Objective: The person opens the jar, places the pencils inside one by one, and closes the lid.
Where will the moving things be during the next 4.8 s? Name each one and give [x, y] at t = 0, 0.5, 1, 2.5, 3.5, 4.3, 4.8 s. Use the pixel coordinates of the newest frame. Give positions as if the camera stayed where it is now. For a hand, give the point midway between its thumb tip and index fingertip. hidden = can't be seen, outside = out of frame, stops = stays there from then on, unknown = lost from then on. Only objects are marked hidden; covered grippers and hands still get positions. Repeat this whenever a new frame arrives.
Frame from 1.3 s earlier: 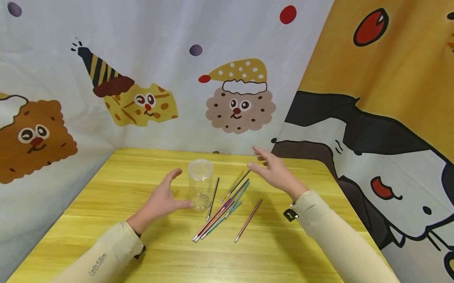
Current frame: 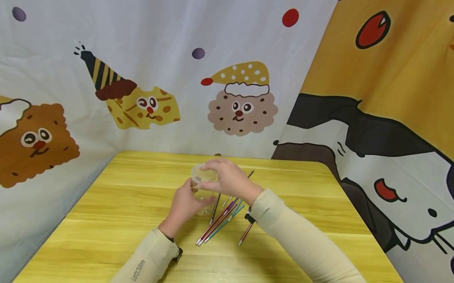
clear plastic jar lid: [204, 172] [203, 173] [204, 174] [203, 173] [204, 173] [210, 161] [265, 182]
right hand: [200, 178] [199, 178] [200, 174] [197, 169] [200, 172] [206, 159] [261, 179]

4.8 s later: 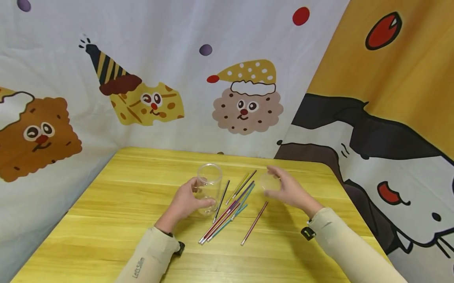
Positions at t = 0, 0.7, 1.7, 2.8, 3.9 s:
clear plastic jar lid: [270, 182] [293, 188] [294, 188] [295, 188] [299, 191]
right hand: [266, 179] [294, 186] [294, 190] [293, 185] [256, 198]

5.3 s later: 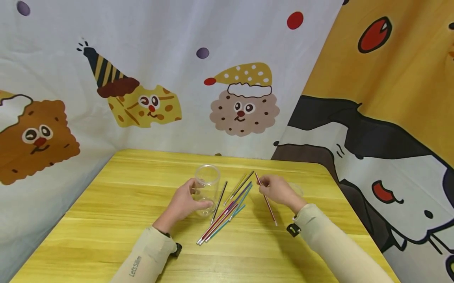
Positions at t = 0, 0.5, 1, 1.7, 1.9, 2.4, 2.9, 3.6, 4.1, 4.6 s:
red pencil: [266, 200] [253, 138] [224, 154] [216, 175] [215, 177] [213, 183] [210, 188] stops
right hand: [260, 186] [268, 120] [229, 137] [216, 158] [215, 159] [212, 164] [210, 169] stops

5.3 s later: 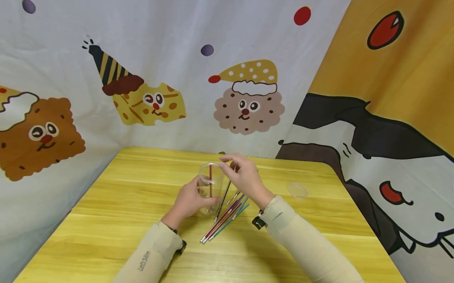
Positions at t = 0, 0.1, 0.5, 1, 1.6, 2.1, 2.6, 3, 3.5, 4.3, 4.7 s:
dark blue pencil: [240, 198] [240, 198] [240, 198] [240, 198] [240, 198] [240, 198] [244, 197] [244, 197] [257, 195] [275, 193] [278, 186]
teal pencil: [243, 203] [243, 203] [243, 203] [243, 203] [243, 203] [243, 203] [243, 203] [246, 202] [249, 204] [264, 214] [264, 214]
right hand: [221, 164] [229, 161] [258, 177] [261, 182] [256, 183] stops

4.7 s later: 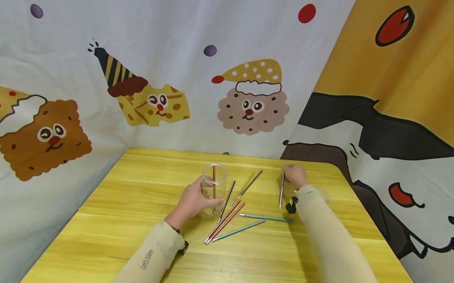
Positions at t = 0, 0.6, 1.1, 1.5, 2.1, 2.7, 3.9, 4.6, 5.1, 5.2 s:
dark blue pencil: [282, 188] [253, 141] [230, 157] [221, 178] [217, 186] [212, 187] stops
teal pencil: [267, 218] [267, 218] [267, 218] [267, 218] [267, 218] [267, 218] [267, 218] [270, 218] [279, 213] [280, 212]
right hand: [287, 172] [272, 116] [236, 137] [221, 159] [217, 168] [214, 171] [273, 181] [284, 219] [293, 216] [294, 217]

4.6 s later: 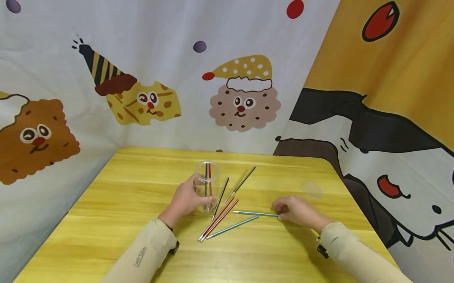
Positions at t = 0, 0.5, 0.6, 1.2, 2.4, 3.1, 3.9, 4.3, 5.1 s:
teal pencil: [260, 214] [269, 209] [270, 208] [272, 197] [227, 141] [214, 172] [212, 186] stops
right hand: [277, 214] [286, 212] [287, 212] [292, 204] [244, 118] [212, 150] [212, 162] [211, 164] [207, 163]

